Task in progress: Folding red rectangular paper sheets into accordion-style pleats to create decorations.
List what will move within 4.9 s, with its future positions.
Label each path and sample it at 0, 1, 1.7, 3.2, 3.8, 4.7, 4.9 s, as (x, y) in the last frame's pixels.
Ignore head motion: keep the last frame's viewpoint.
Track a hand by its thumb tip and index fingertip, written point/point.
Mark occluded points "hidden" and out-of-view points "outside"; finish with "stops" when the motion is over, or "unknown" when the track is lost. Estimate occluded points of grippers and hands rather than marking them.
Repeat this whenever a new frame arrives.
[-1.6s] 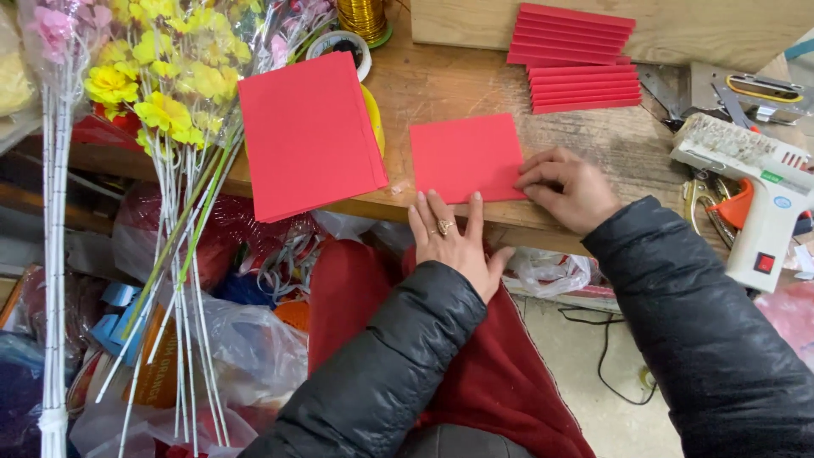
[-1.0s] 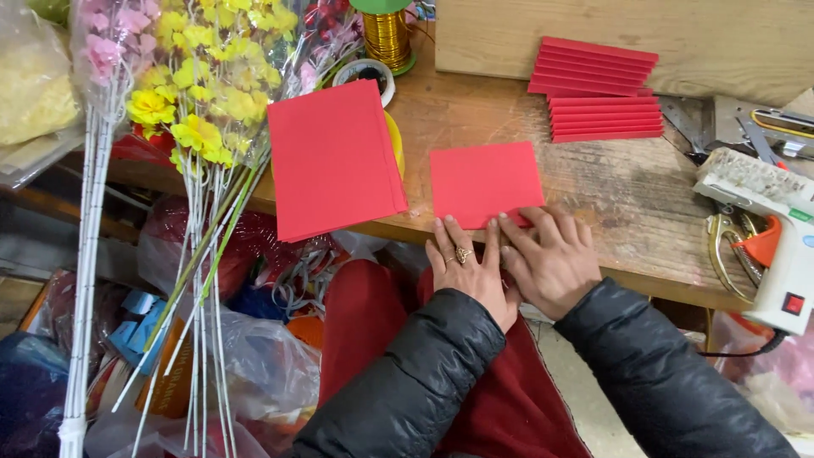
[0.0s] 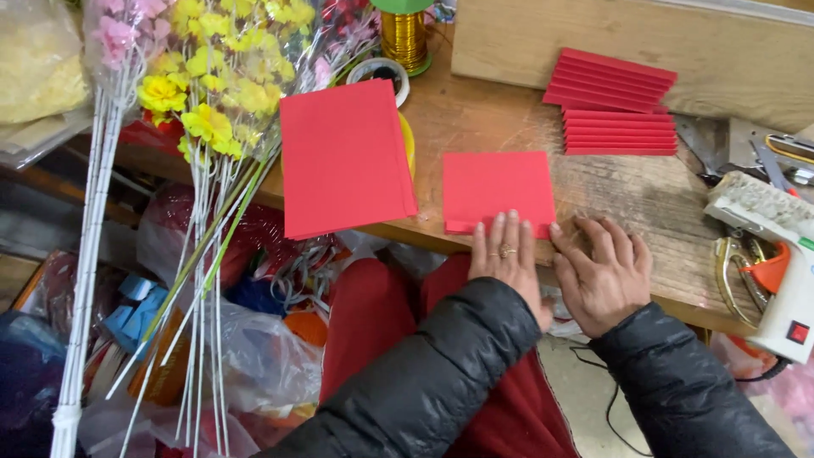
red paper sheet with pleated edge: (497, 192) (560, 246) (507, 249) (497, 239) (500, 189) (514, 185) (514, 185)
left hand: (546, 307)/(527, 225) (516, 330)/(474, 277) (478, 318)/(449, 280) (481, 307)/(461, 273) (481, 233)/(484, 223) (488, 219)/(481, 203) (489, 217)/(484, 202)
right hand: (558, 260)/(551, 229) (542, 282)/(540, 287) (568, 297)/(562, 305) (535, 297)/(535, 284) (524, 232)/(525, 217) (546, 214)/(550, 205) (546, 212)/(550, 205)

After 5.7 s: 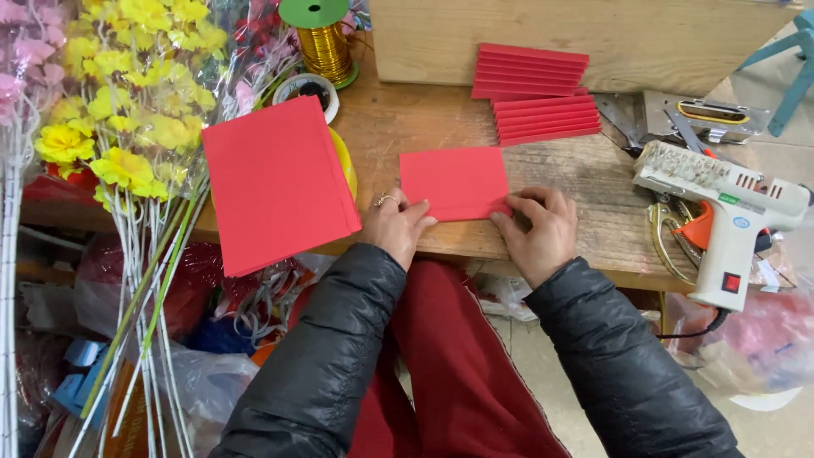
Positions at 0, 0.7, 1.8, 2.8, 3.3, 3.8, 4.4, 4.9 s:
left hand: (437, 220)/(430, 205) (435, 220)/(428, 206) (442, 221)/(438, 208) (466, 253)/(439, 215) (469, 259)/(442, 215) (468, 261)/(442, 215) (448, 267)/(442, 213) (482, 280)/(472, 212)
right hand: (494, 213)/(509, 199) (498, 215)/(515, 199) (465, 234)/(466, 200) (467, 244)/(470, 202) (505, 203)/(507, 185) (464, 236)/(462, 204) (467, 238)/(458, 206) (516, 234)/(510, 200)

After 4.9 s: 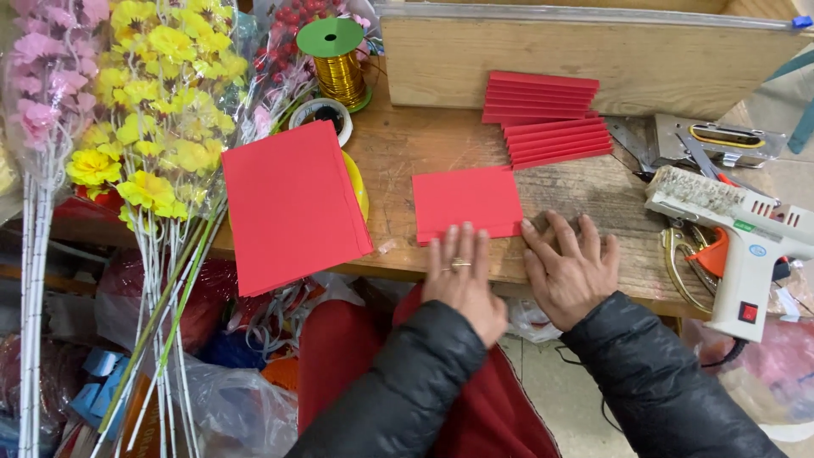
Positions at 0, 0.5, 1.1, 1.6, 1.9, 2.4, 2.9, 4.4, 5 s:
red paper sheet with pleated edge: (467, 204) (468, 203) (483, 257) (488, 217) (471, 219) (461, 219) (452, 242) (453, 295) (454, 295)
left hand: (493, 302)/(483, 233) (451, 297)/(421, 236) (502, 360)/(499, 337) (480, 272)/(491, 234) (451, 252)/(459, 244) (453, 256)/(454, 248) (430, 283)/(413, 263) (462, 333)/(452, 322) (457, 328)/(448, 319)
right hand: (527, 257)/(522, 222) (527, 256)/(524, 223) (505, 300)/(505, 305) (546, 248)/(537, 233) (504, 260)/(503, 236) (510, 253)/(509, 238) (507, 288)/(503, 273) (493, 341)/(489, 350) (488, 340)/(486, 352)

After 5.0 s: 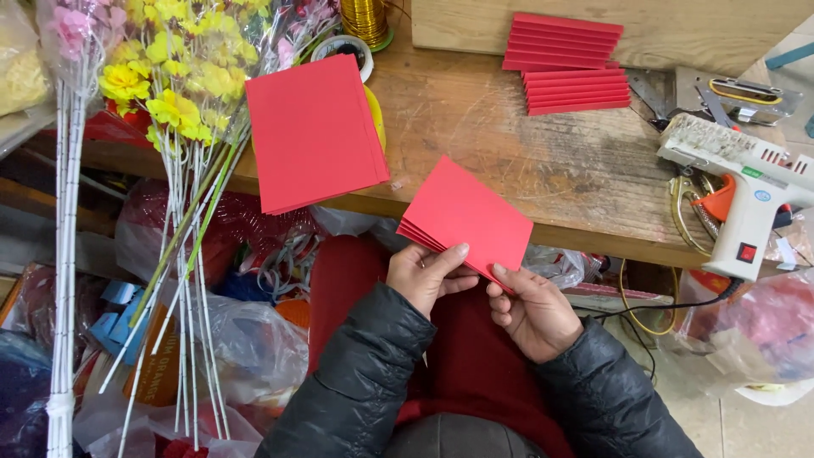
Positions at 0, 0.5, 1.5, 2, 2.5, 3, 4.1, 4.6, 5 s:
red paper sheet with pleated edge: (467, 220) (476, 215) (466, 212) (469, 209) (470, 237) (473, 221) (467, 236) (475, 257) (474, 265)
left hand: (469, 245)/(460, 242) (482, 259)/(465, 244) (468, 264)/(448, 243) (481, 273)/(457, 249) (409, 247)/(386, 233) (457, 267)/(430, 237) (421, 271)/(409, 249) (452, 299)/(444, 285) (445, 292)/(437, 279)
right hand: (496, 266)/(494, 277) (492, 265)/(494, 274) (484, 283)/(490, 265) (489, 282)/(496, 264) (494, 298)/(500, 277) (495, 296)/(507, 271) (509, 296)/(508, 283) (495, 300)/(499, 295) (494, 292)/(497, 282)

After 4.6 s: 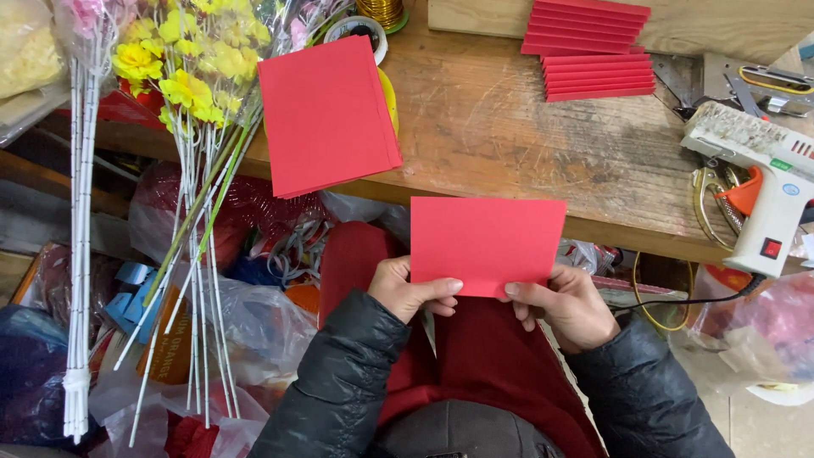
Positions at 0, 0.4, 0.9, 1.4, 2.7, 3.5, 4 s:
red paper sheet with pleated edge: (486, 246) (485, 253) (485, 232) (508, 136) (490, 127) stops
left hand: (461, 287)/(453, 273) (454, 280)/(447, 267) (450, 268)/(444, 257) (493, 185)/(496, 155) (488, 162)/(487, 157) (493, 197)/(486, 155) (547, 200)/(536, 150)
right hand: (505, 290)/(509, 285) (504, 282)/(508, 272) (507, 279)/(513, 260) (528, 156)/(536, 152) (512, 156)/(511, 141) (513, 172)/(509, 156) (547, 171)/(541, 156)

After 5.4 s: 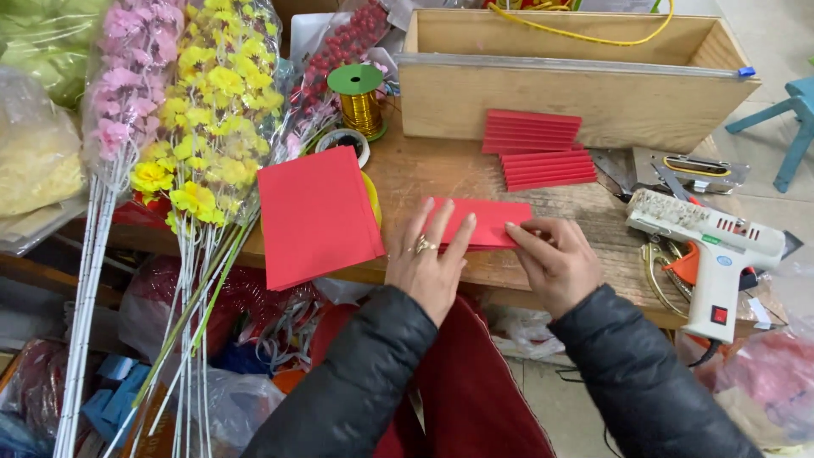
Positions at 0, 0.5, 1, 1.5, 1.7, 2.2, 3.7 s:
red paper sheet with pleated edge: (481, 223) (460, 229) stops
left hand: (463, 254)/(472, 219) (455, 262)/(459, 259) (451, 247)/(448, 237) (454, 255)/(448, 245) (445, 257)/(449, 249) (414, 266)/(425, 232) (448, 285)/(442, 246)
right hand: (517, 242)/(510, 228) (492, 260)/(492, 246) (491, 236)/(494, 228) (490, 243)/(488, 235) (486, 243)/(483, 240) (452, 267)/(439, 248) (449, 275)/(442, 252)

